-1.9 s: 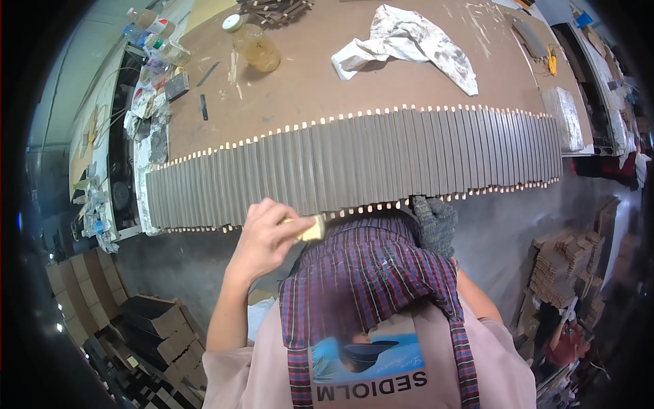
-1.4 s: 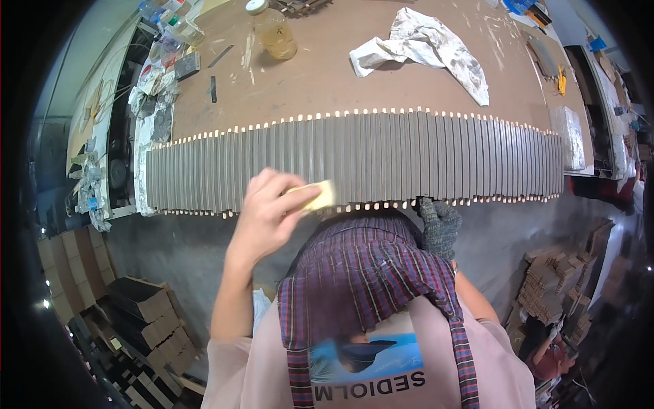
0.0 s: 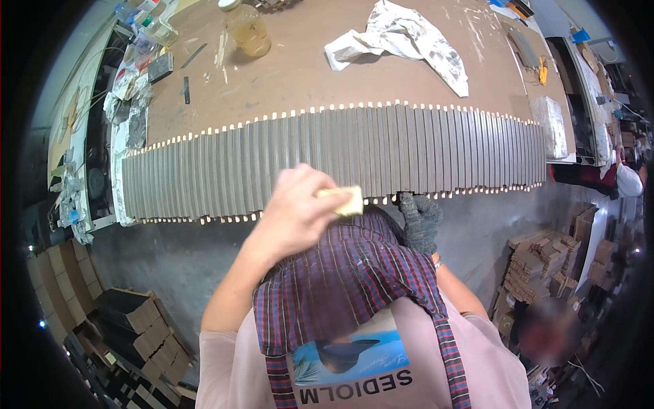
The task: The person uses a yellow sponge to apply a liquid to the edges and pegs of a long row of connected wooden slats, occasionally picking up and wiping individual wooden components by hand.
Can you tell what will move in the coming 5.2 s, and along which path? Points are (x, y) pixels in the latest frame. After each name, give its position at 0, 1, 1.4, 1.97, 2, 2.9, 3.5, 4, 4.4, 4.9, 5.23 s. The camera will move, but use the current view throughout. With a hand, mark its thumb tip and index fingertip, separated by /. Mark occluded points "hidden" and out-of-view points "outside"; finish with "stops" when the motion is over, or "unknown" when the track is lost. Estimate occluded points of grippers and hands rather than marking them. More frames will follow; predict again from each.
yellow sponge: (345, 200) (361, 197) (266, 167) (178, 152) (173, 152) (177, 157) (160, 151) (174, 230) (193, 175) (209, 161) (212, 159)
left hand: (325, 207)/(339, 193) (349, 214)/(364, 201) (259, 184)/(257, 164) (182, 160)/(171, 150) (185, 156)/(173, 146) (186, 164)/(173, 153) (164, 159)/(155, 143) (166, 232)/(168, 212) (186, 189)/(188, 169) (199, 177)/(201, 156) (205, 178)/(204, 156)
right hand: (396, 199)/(397, 202) (399, 197)/(395, 200) (397, 197)/(396, 203) (400, 202)/(405, 195) (400, 203)/(404, 194) (413, 190)/(406, 208) (411, 193)/(409, 205) stops

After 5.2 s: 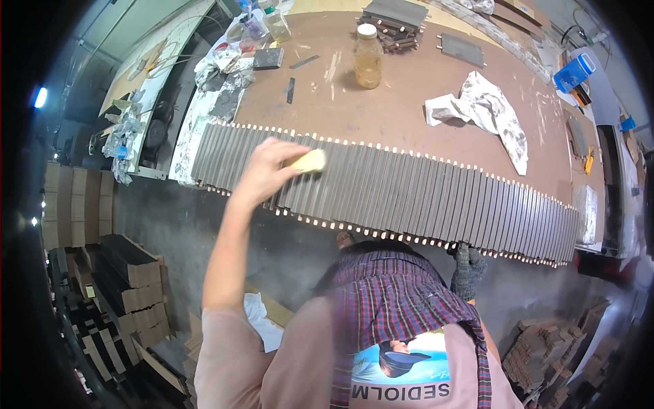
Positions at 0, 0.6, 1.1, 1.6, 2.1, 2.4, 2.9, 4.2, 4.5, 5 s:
yellow sponge: (311, 161) (256, 130) (261, 214) (277, 197) (256, 137) (220, 122) (208, 127) (202, 191) (232, 142) (247, 127)
left hand: (297, 174)/(304, 155) (264, 139)/(259, 128) (252, 214)/(258, 197) (278, 209)/(272, 188) (258, 148)/(251, 137) (228, 130)/(222, 123) (213, 134)/(207, 127) (196, 188)/(201, 178) (222, 154)/(226, 142) (238, 135)/(242, 124)
right hand: (459, 248)/(455, 254) (459, 251)/(459, 253) (464, 248)/(460, 250) (466, 248)/(463, 251) (468, 253)/(467, 254) (473, 254)/(470, 255) (474, 255)/(471, 259) (470, 252)/(465, 264) (473, 250)/(467, 260) (471, 249)/(467, 255)

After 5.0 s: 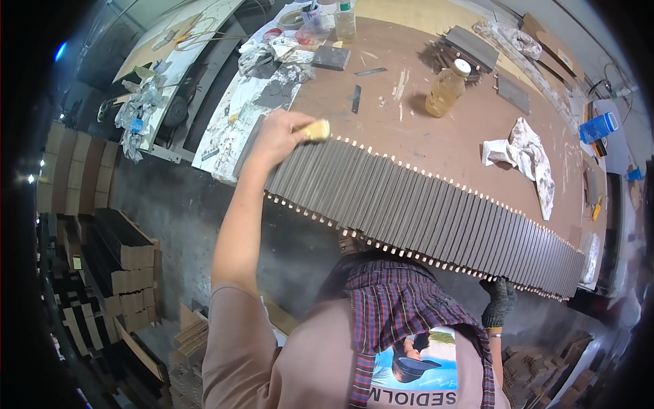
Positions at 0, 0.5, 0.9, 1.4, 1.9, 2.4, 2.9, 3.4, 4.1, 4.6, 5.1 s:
yellow sponge: (316, 130) (331, 139) (317, 173) (332, 175) (344, 172) (356, 188) (358, 132) (352, 194) (339, 230) (353, 244) (357, 247)
left hand: (304, 136)/(310, 125) (315, 147)/(321, 133) (306, 176)/(316, 164) (319, 181)/(326, 168) (334, 181)/(339, 163) (340, 193)/(348, 176) (349, 144)/(355, 128) (339, 200)/(350, 182) (328, 231)/(340, 215) (342, 241)/(356, 225) (346, 245)/(365, 229)
right hand: (497, 281)/(493, 286) (498, 281)/(495, 284) (497, 284)/(493, 286) (495, 285)/(495, 284) (495, 284)/(494, 283) (495, 285)/(492, 284) (492, 286)/(491, 283) (485, 289)/(489, 281) (489, 284)/(489, 280) stops

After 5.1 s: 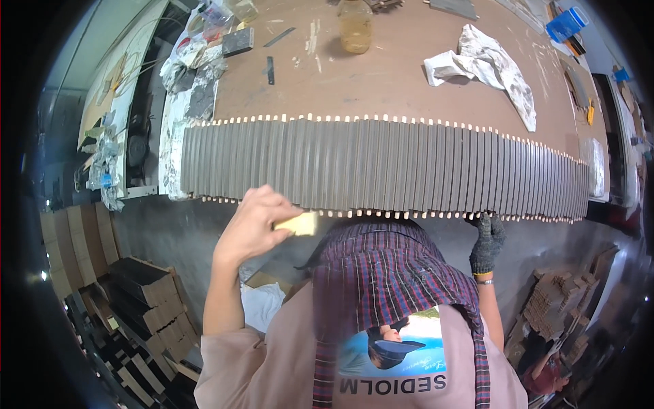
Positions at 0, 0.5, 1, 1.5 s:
yellow sponge: (299, 224) (321, 197) (303, 149) (342, 131)
left hand: (288, 225)/(301, 203) (319, 211)/(324, 186) (308, 162)/(302, 149) (329, 136)/(319, 122)

